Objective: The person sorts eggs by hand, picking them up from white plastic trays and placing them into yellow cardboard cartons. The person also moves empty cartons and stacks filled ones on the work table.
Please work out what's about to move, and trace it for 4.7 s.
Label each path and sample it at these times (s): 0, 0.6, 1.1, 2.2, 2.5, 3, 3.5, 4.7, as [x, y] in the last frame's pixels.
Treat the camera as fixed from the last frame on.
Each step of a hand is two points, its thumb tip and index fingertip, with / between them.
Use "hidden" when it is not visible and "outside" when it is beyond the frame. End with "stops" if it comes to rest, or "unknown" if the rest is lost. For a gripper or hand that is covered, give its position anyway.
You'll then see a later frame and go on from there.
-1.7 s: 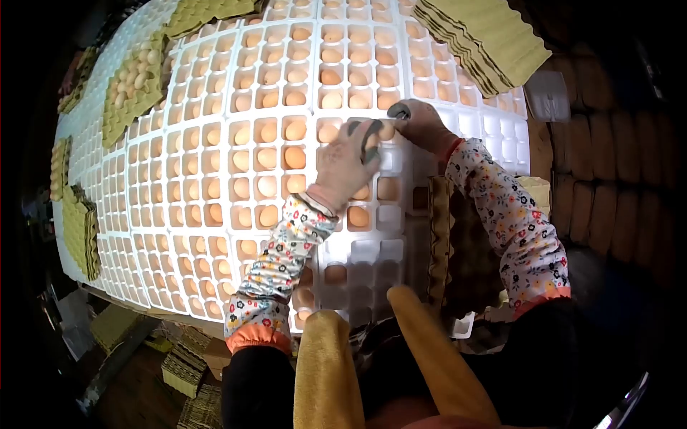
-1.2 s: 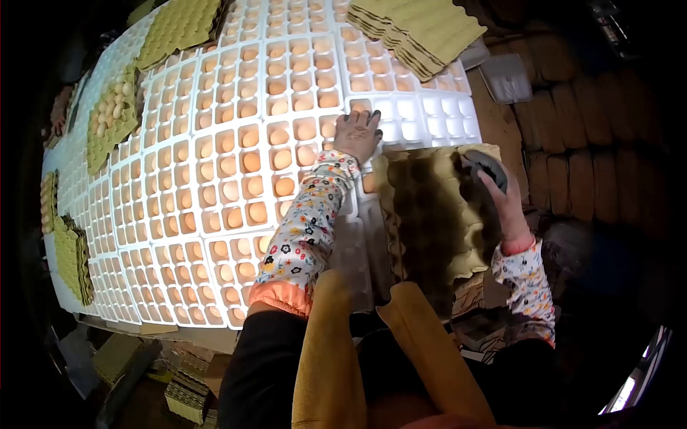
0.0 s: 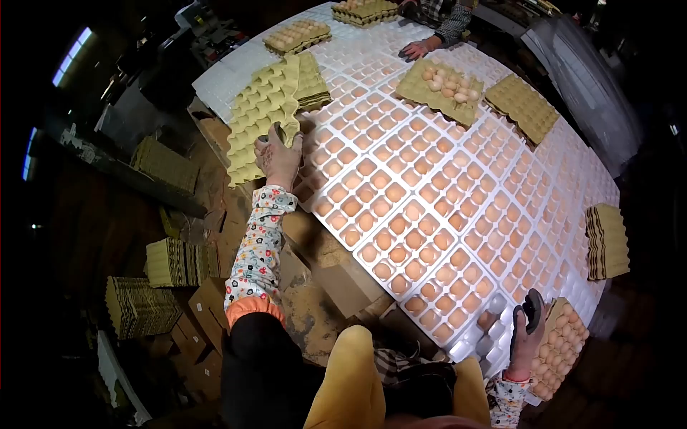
yellow cardboard egg carton: [263, 116] [287, 83] [304, 94] stops
brown egg: hidden hidden hidden [538, 364] [540, 353] [537, 325] hidden hidden
left hand: [301, 138]/[275, 126] [328, 84]/[307, 79] [427, 221]/[430, 196] [535, 361]/[535, 353] [539, 359]/[541, 347] [536, 333]/[535, 316] [515, 318]/[524, 306] [551, 340]/[560, 326]
right hand: [521, 312]/[534, 295] [499, 266]/[510, 257] [452, 344]/[465, 338] [560, 382]/[559, 374] [542, 374]/[547, 367] [552, 360]/[556, 351] [515, 329]/[524, 318] [567, 337]/[571, 330]

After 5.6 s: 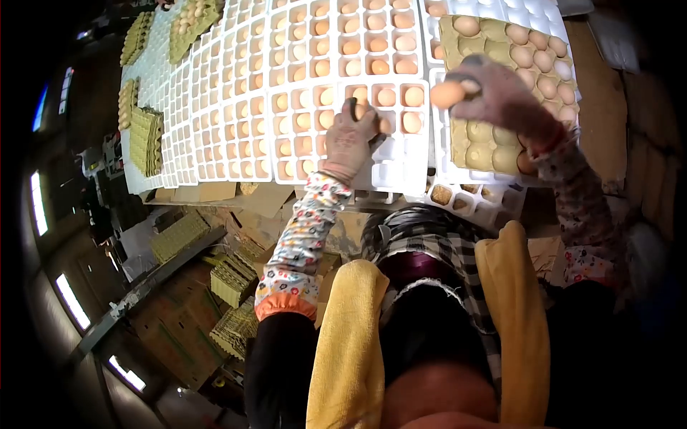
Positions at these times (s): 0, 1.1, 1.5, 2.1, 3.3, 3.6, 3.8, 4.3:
left hand: [377, 134]/[371, 112] [521, 189]/[536, 157] [533, 137]/[527, 125] [382, 185]/[363, 168] outside [471, 42]/[483, 22] [486, 11]/[480, 7] [509, 0]/[507, 4]
right hand: [457, 110]/[457, 77] [552, 181]/[561, 157] [585, 148]/[581, 138] [564, 137]/[548, 126] outside [531, 37]/[520, 17] [524, 37]/[516, 17] [544, 70]/[543, 57]

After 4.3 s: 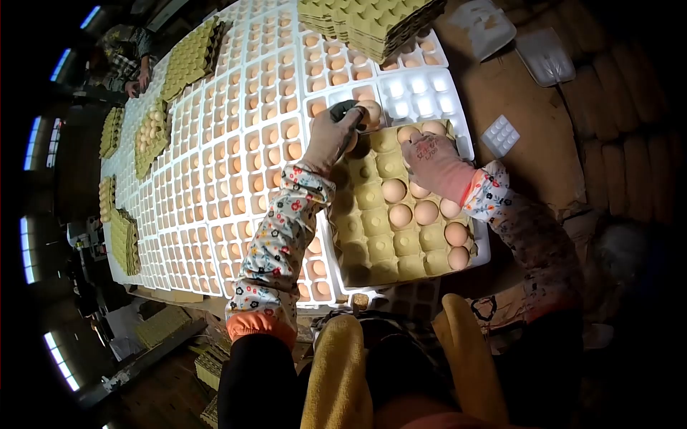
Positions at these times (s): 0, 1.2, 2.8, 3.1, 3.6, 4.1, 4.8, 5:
yellow cardboard egg carton: [399, 206] [399, 206] [394, 203] [271, 245] [241, 246] stops
brown egg: [399, 214] [399, 214] [399, 214] [399, 214] [252, 238] hidden hidden hidden
brown egg: [458, 257] [458, 257] [458, 257] [458, 257] [302, 273] hidden hidden hidden
left hand: [363, 111]/[367, 112] [410, 120]/[409, 116] [350, 226]/[340, 217] [230, 259]/[227, 245] [219, 279]/[203, 260] [225, 272]/[219, 258] [218, 241]/[212, 219] [274, 197]/[266, 172]
right hand: [415, 169]/[414, 154] [449, 124]/[441, 108] [448, 207]/[452, 188] [316, 281]/[326, 249] [263, 308]/[256, 286] [261, 299]/[262, 280] [258, 268]/[255, 247] [286, 252]/[296, 229]

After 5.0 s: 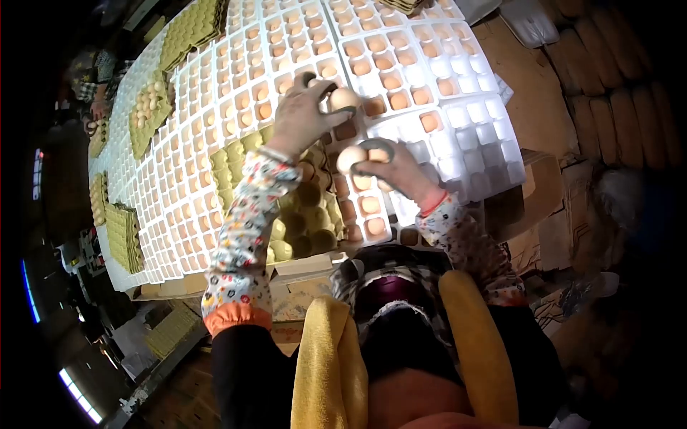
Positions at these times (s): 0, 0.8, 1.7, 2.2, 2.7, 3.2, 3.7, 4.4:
yellow cardboard egg carton: [279, 198] [279, 198] [279, 198] [208, 187] [191, 213] stops
brown egg: [281, 178] [281, 178] [392, 181] hidden hidden hidden hidden hidden
brown egg: [302, 171] [302, 171] [418, 185] [408, 172] hidden hidden hidden hidden
left hand: [340, 112]/[327, 90] [395, 150]/[385, 126] [399, 199]/[395, 175] [249, 241]/[226, 216] [303, 240]/[301, 221] [288, 212]/[288, 201] [330, 198]/[314, 174] [432, 218]/[435, 193]
right hand: [358, 167]/[360, 148] [404, 147]/[405, 125] [417, 191]/[425, 171] [345, 249]/[333, 219] [326, 209]/[331, 186] [325, 193]/[321, 170] [426, 192]/[437, 172] [467, 158]/[474, 143]

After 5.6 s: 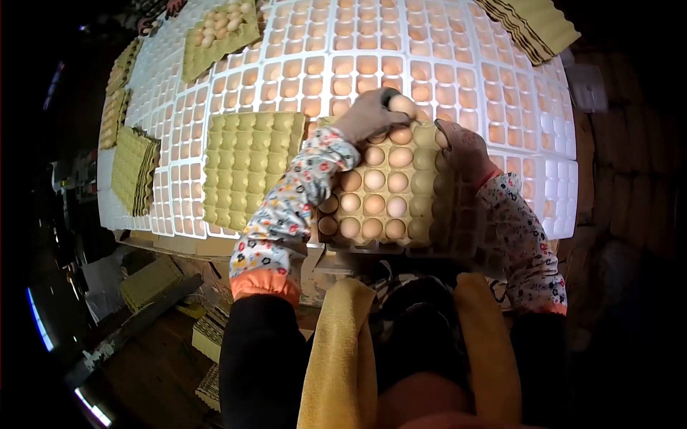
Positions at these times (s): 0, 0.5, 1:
left hand: [401, 121]/[398, 107] [381, 142]/[387, 120] [563, 145]/[553, 129]
right hand: [443, 146]/[444, 126] [409, 148]/[409, 123] [575, 157]/[575, 154]

